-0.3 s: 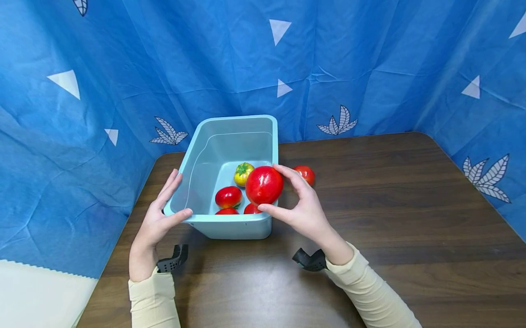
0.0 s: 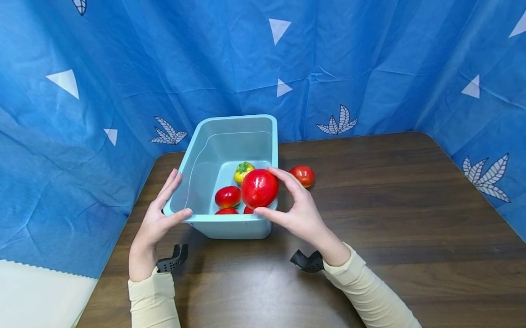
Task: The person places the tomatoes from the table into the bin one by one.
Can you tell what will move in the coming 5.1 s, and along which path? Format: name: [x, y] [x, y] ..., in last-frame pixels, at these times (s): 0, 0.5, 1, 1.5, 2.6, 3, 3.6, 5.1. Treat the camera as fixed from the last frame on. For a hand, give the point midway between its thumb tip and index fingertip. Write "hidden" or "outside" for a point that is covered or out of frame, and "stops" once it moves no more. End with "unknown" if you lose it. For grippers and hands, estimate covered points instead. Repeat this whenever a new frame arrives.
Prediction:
red tomato: [259, 189] [256, 192] [239, 208] stops
right hand: [261, 190] [257, 194] [258, 194] [264, 186] [306, 157] [309, 158] [305, 170] [304, 175]

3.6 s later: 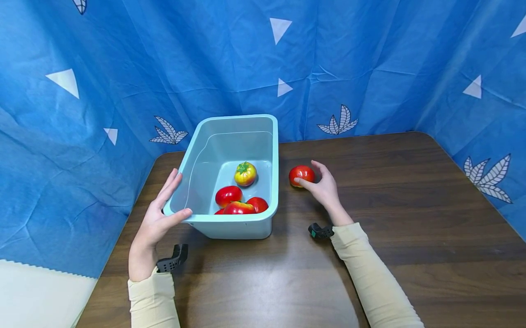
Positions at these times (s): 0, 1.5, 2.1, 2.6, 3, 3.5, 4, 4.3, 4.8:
red tomato: [302, 176] [302, 177] [302, 172] [303, 167] [305, 162] [305, 158] [300, 157] [295, 160] [284, 168]
right hand: [306, 170] [305, 175] [306, 170] [308, 165] [309, 160] [310, 155] [307, 156] [301, 158] [289, 167]

